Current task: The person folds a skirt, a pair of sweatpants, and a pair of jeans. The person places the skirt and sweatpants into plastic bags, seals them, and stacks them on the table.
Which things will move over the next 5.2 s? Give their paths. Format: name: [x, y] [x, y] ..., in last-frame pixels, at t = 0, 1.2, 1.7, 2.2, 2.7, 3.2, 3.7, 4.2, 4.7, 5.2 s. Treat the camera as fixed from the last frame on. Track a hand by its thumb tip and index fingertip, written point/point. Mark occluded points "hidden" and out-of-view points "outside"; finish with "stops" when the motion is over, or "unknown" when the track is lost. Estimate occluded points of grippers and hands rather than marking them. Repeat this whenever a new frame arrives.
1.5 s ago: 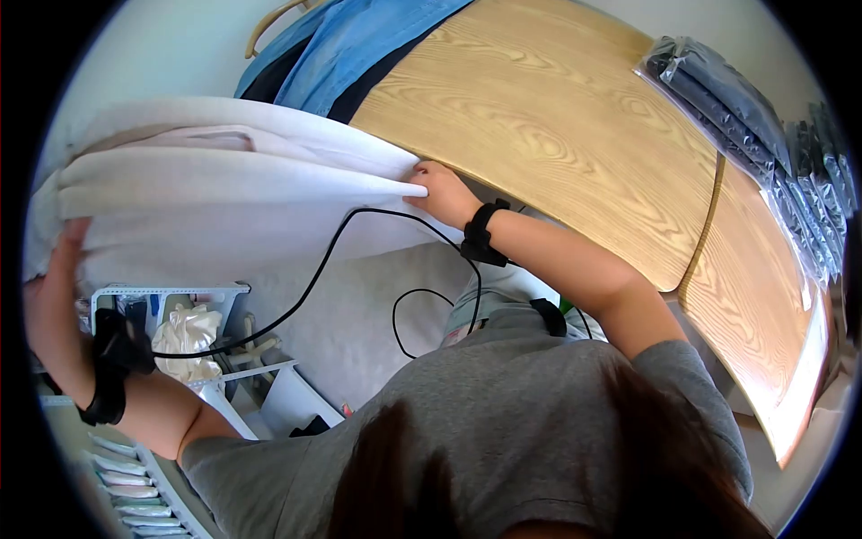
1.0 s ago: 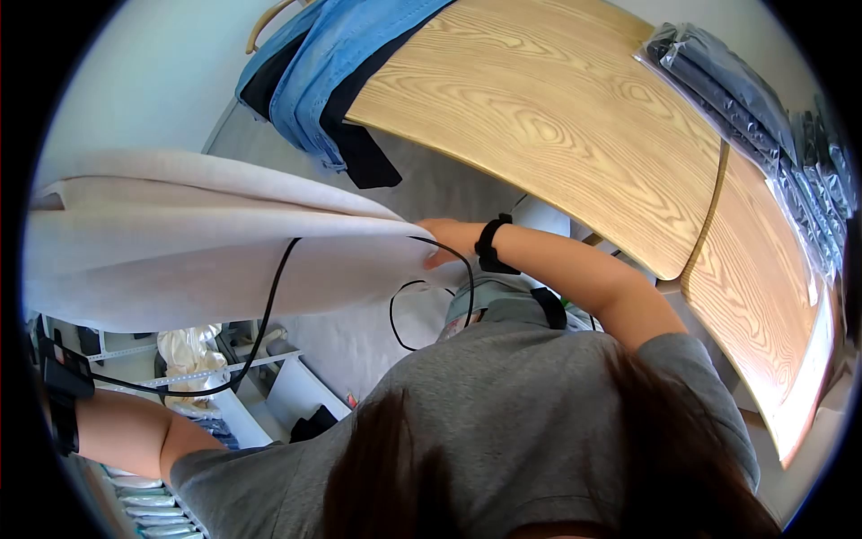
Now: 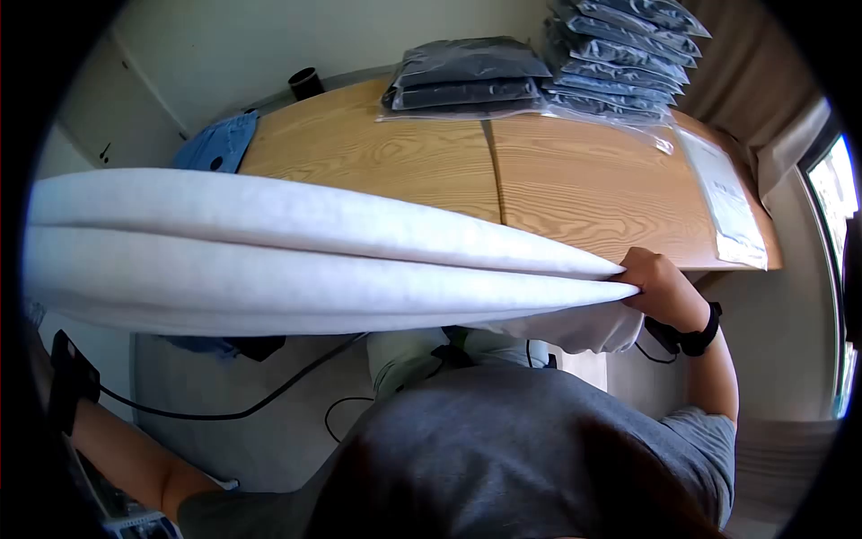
white sweatpants: [310, 256] [453, 209] [460, 196] [480, 204] [532, 192] [525, 204] [493, 205] [472, 210] [471, 210] [466, 204]
right hand: [622, 293]/[621, 283] [621, 186]/[639, 212] [694, 158]/[696, 160] [675, 211]/[683, 208] [702, 155]/[692, 160] [691, 223]/[686, 225] [687, 190]/[684, 194] [674, 205]/[673, 215] [685, 189]/[685, 190] [675, 186]/[675, 189]

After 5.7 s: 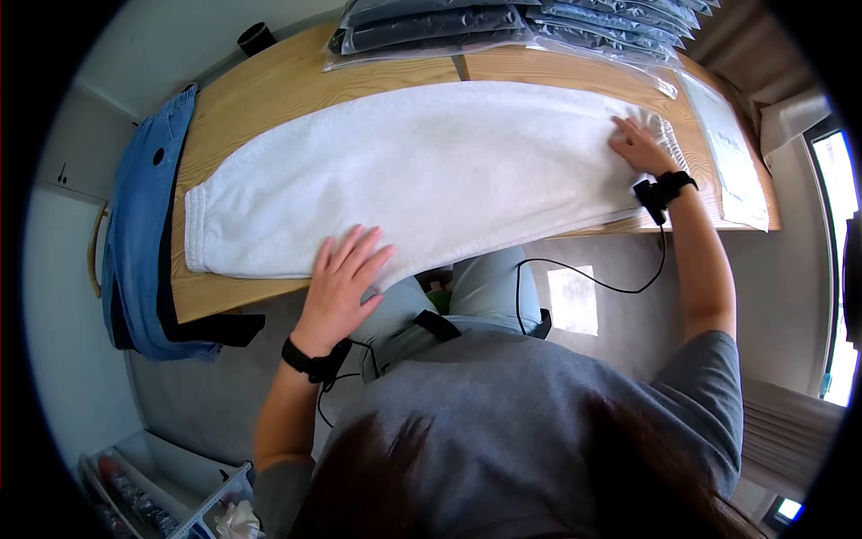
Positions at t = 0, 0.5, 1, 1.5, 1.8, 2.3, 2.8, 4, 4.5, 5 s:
white sweatpants: [431, 175] [401, 181] [393, 183] [392, 166] [388, 167] [372, 174] [379, 171] [474, 157] [479, 160] [473, 164]
left hand: [372, 296]/[387, 248] [363, 282]/[376, 247] [286, 273]/[293, 251] [266, 233]/[263, 239] [262, 266]/[251, 260] [239, 252]/[233, 262] [240, 255]/[233, 267] [392, 235]/[389, 192] unknown
right hand: [611, 138]/[612, 114] [458, 256]/[433, 215] [513, 236]/[487, 213] [554, 168]/[564, 168] [545, 162]/[563, 166] [552, 164]/[569, 170] [371, 223]/[346, 200] [668, 147]/[669, 164] [671, 161]/[677, 164] [665, 157]/[651, 151]

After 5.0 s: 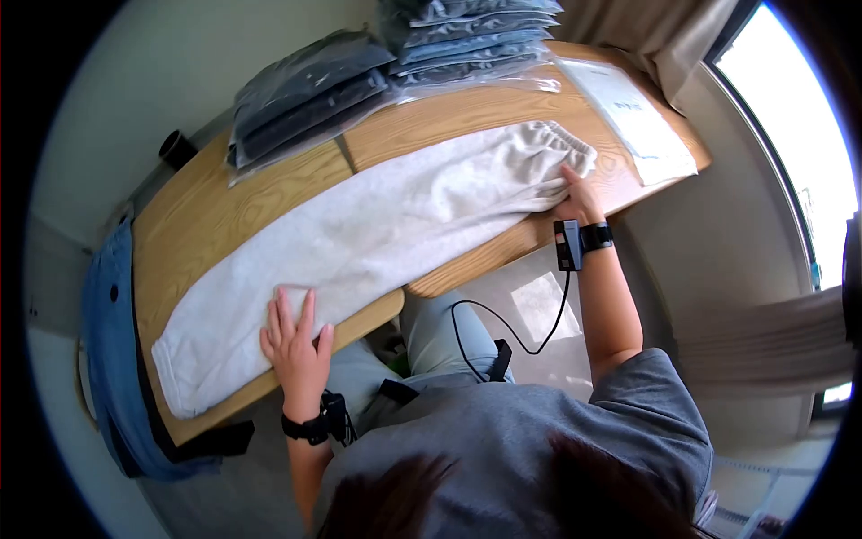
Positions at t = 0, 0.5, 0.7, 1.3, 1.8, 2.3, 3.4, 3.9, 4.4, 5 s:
white sweatpants: [370, 243] [293, 278] [285, 285] [294, 288] [299, 285] [275, 291] [272, 302] [277, 292] [259, 286] [341, 241]
left hand: [322, 327]/[305, 292] [325, 327]/[307, 301] [324, 329]/[305, 304] [302, 327]/[264, 308] [297, 323]/[288, 300] [304, 324]/[291, 303] [200, 415]/[191, 414] [174, 382]/[188, 389] [104, 331]/[98, 330] [285, 332]/[273, 281]
right hand: [557, 158]/[543, 157] [336, 281]/[294, 253] [332, 300]/[297, 274] [375, 297]/[326, 273] [460, 236]/[425, 211] [263, 299]/[282, 253] [294, 345]/[260, 293] [293, 343]/[261, 293] [293, 342]/[266, 293] [314, 351]/[302, 316]

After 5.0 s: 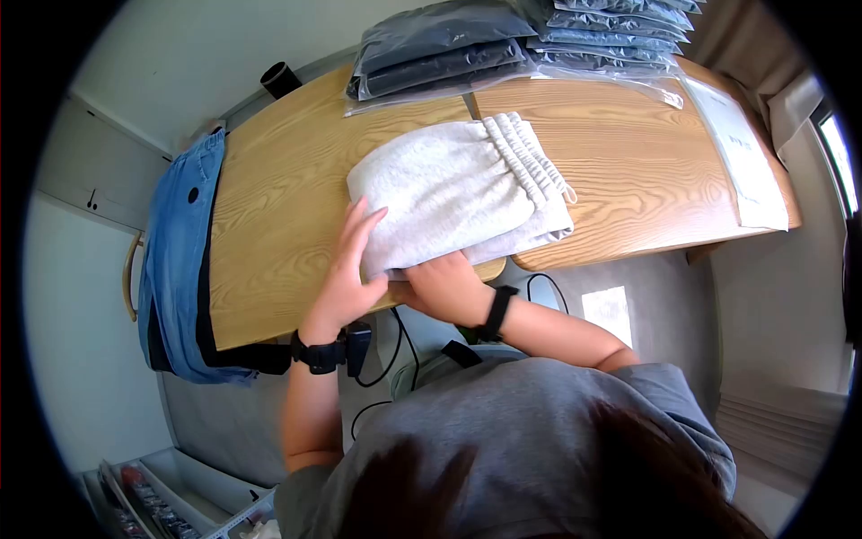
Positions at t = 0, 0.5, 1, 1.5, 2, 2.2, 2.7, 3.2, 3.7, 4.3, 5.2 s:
clear plastic bag: [738, 155] [738, 155] [738, 155] [738, 155] [738, 155] [744, 152] [746, 140] [664, 149] [534, 196] [473, 196] [311, 228]
left hand: [381, 264]/[386, 210] [388, 267]/[381, 223] [384, 263]/[408, 238] [414, 242]/[418, 193] [420, 259]/[428, 211] [421, 258]/[428, 208] [422, 262]/[428, 212] [424, 249]/[423, 207] [434, 266]/[454, 230] [386, 202]/[391, 158] [243, 264]/[230, 243]
right hand: [402, 291]/[400, 254] [502, 150]/[514, 163] [536, 151]/[546, 158] [510, 217]/[505, 177] [726, 176]/[726, 173] [744, 195]/[744, 193] [769, 166]/[765, 168] [668, 116]/[652, 113] [413, 317]/[410, 302] [482, 274]/[465, 255] [524, 187]/[520, 191]

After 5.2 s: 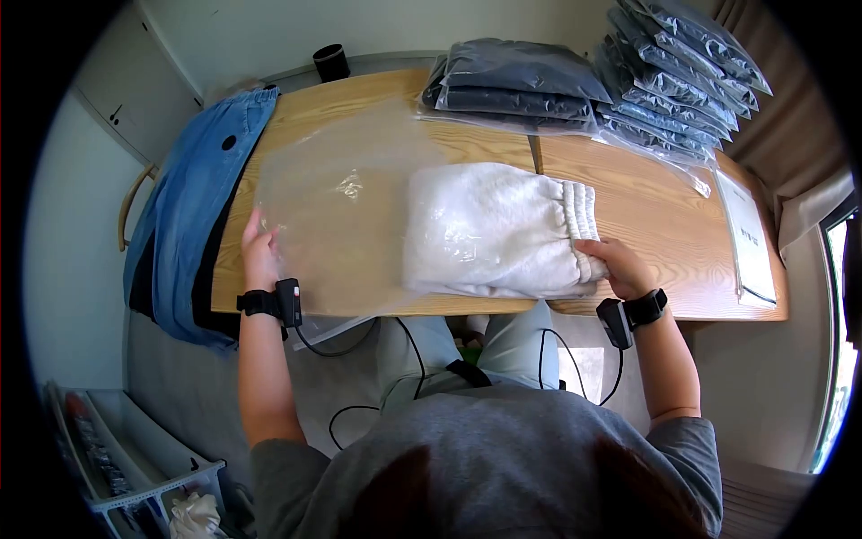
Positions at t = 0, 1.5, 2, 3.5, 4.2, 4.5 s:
white sweatpants: [501, 232] [386, 259] [377, 258] [463, 219] [577, 229] [577, 237]
clear plastic bag: [357, 216] [332, 179] [332, 179] [332, 179] [358, 216] [368, 211]
left hand: [271, 230]/[262, 203] [317, 303]/[306, 291] [313, 300]/[294, 281] [331, 325]/[326, 311] [336, 308]/[333, 308] [364, 307]/[358, 310]
right hand: [578, 238]/[569, 240] [439, 222]/[434, 212] [444, 240]/[462, 194] [483, 254]/[472, 226] [605, 275]/[600, 250] [604, 285]/[595, 256]

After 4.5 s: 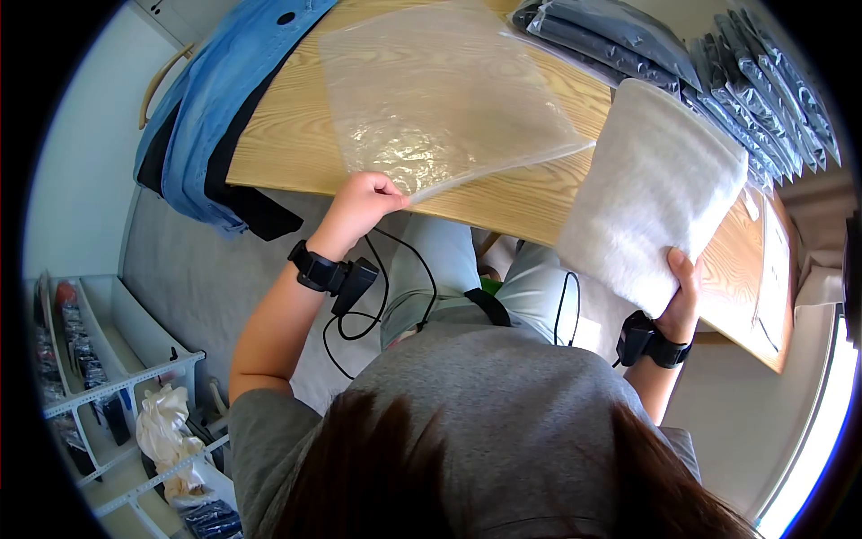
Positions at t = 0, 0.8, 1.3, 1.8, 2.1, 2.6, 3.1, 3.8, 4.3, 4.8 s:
white sweatpants: [653, 195] [618, 205] [511, 226] [523, 155] [472, 92] [444, 108] [455, 118] [452, 121] [456, 9] [526, 90]
clear plastic bag: [438, 101] [436, 107] [456, 72] [453, 64] [463, 67] [441, 81] [445, 93] [436, 107] outside outside
left hand: [407, 199]/[400, 202] [394, 187]/[420, 178] [403, 155]/[449, 87] [464, 158]/[511, 95] [499, 165]/[546, 112] [457, 197]/[511, 150] [412, 231]/[437, 205] [373, 206]/[369, 234] unknown
right hand: [675, 249]/[665, 220] [634, 268]/[634, 222] [547, 281]/[543, 218] [532, 180]/[544, 150] [493, 124]/[505, 106] [507, 88]/[499, 82] [517, 157]/[516, 123] [573, 133]/[569, 152] unknown

